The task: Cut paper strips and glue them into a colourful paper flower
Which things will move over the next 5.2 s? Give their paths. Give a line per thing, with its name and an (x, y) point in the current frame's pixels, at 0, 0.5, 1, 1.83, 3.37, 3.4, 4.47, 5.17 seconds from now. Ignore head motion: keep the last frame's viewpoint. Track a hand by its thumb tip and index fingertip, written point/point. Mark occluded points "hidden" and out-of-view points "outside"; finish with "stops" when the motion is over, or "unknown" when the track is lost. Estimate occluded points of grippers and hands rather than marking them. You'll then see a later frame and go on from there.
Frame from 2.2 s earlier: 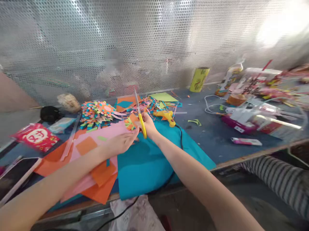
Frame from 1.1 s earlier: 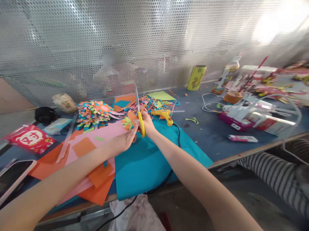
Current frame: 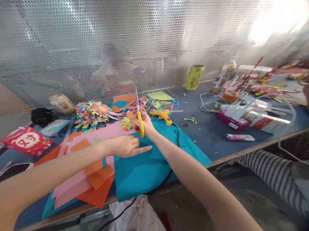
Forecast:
left hand: (136, 146)/(149, 148) (128, 145)/(139, 141) (133, 146)/(132, 147) (134, 146)/(129, 147) stops

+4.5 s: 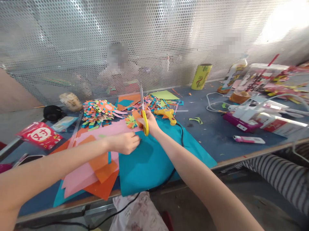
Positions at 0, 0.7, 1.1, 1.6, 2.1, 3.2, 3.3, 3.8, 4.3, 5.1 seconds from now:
yellow-handled scissors: (144, 112) (143, 112) (143, 112) (143, 112) (142, 113) (144, 112) (143, 112) (142, 112) (143, 112) (135, 123)
long orange paper strip: (137, 117) (137, 116) (136, 117) (136, 117) (136, 117) (137, 117) (137, 117) (136, 116) (137, 117) (118, 125)
right hand: (136, 118)/(143, 115) (135, 118)/(142, 115) (135, 118)/(142, 115) (136, 119)/(142, 116) (136, 119)/(141, 116) (137, 119)/(142, 116) (137, 120)/(142, 115) (137, 120)/(141, 116) (136, 119)/(141, 116) (122, 135)/(132, 123)

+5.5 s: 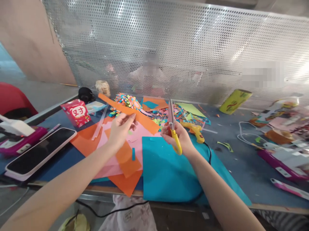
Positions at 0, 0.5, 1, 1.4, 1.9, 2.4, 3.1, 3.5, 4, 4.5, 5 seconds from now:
yellow-handled scissors: (173, 131) (168, 132) (172, 129) (174, 128) (165, 134) (164, 136) (163, 138) stops
long orange paper strip: (131, 112) (122, 105) (135, 115) (133, 111) (121, 101) (115, 98) (117, 101) (121, 106) stops
left hand: (137, 115)/(134, 119) (130, 110)/(127, 110) (142, 120)/(139, 121) (136, 115)/(136, 115) (132, 111)/(129, 107) (128, 110)/(125, 105) (133, 113)/(129, 110) (133, 112)/(128, 112) (134, 112)/(127, 115) (133, 113)/(128, 112) (136, 115)/(132, 112)
right hand: (160, 137)/(168, 129) (158, 137)/(167, 133) (159, 130)/(165, 130) (162, 129)/(168, 128) (156, 140)/(163, 136) (156, 143)/(163, 140) (154, 145)/(161, 141) stops

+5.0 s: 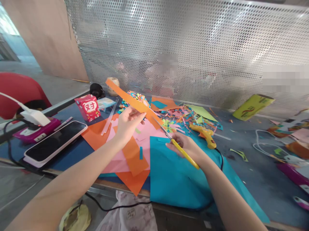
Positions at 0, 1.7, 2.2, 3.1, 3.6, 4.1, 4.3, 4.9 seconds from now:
long orange paper strip: (136, 104) (145, 113) (143, 110) (150, 114) (151, 114) (151, 116) (150, 115) (149, 114)
left hand: (148, 114)/(144, 110) (149, 114)/(148, 114) (149, 113)/(145, 115) (153, 119)/(149, 119) (153, 120)/(149, 120) (156, 121)/(150, 123) (151, 114)/(147, 120) (152, 116)/(149, 122)

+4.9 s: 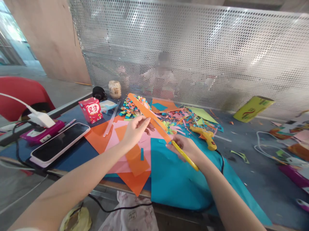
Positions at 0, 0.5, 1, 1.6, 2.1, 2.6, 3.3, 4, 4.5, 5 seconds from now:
long orange paper strip: (150, 116) (151, 118) (152, 119) (153, 121) (153, 123) (156, 125) (158, 128) (159, 131) (160, 134) (162, 137)
left hand: (152, 118)/(150, 124) (154, 119)/(153, 125) (155, 122)/(154, 129) (158, 125)/(155, 130) (153, 118)/(150, 122) (154, 120)/(153, 126) (156, 122)/(154, 129) (153, 120)/(153, 124) (154, 121)/(153, 127) (155, 123)/(154, 131)

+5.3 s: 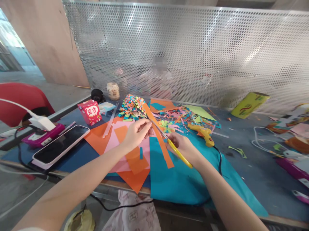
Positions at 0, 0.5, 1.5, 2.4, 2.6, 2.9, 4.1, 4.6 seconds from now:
yellow-handled scissors: (169, 141) (170, 140) (173, 137) (173, 137) (171, 136) (173, 135) (170, 140) (171, 141)
long orange paper strip: (160, 137) (164, 152) (164, 156) (157, 128) (157, 126) (160, 130) (143, 113) (143, 113)
left hand: (153, 123)/(152, 131) (157, 129)/(155, 135) (137, 128)/(135, 131) (159, 127)/(157, 126) (158, 126)/(156, 125) (161, 136)/(159, 134) (142, 113)/(139, 113) (142, 113)/(138, 113)
right hand: (163, 144)/(170, 144) (162, 143)/(170, 144) (168, 140)/(173, 138) (161, 142)/(167, 136) (160, 145)/(168, 137) (162, 144)/(169, 136) (161, 145)/(167, 142) (160, 145)/(168, 143)

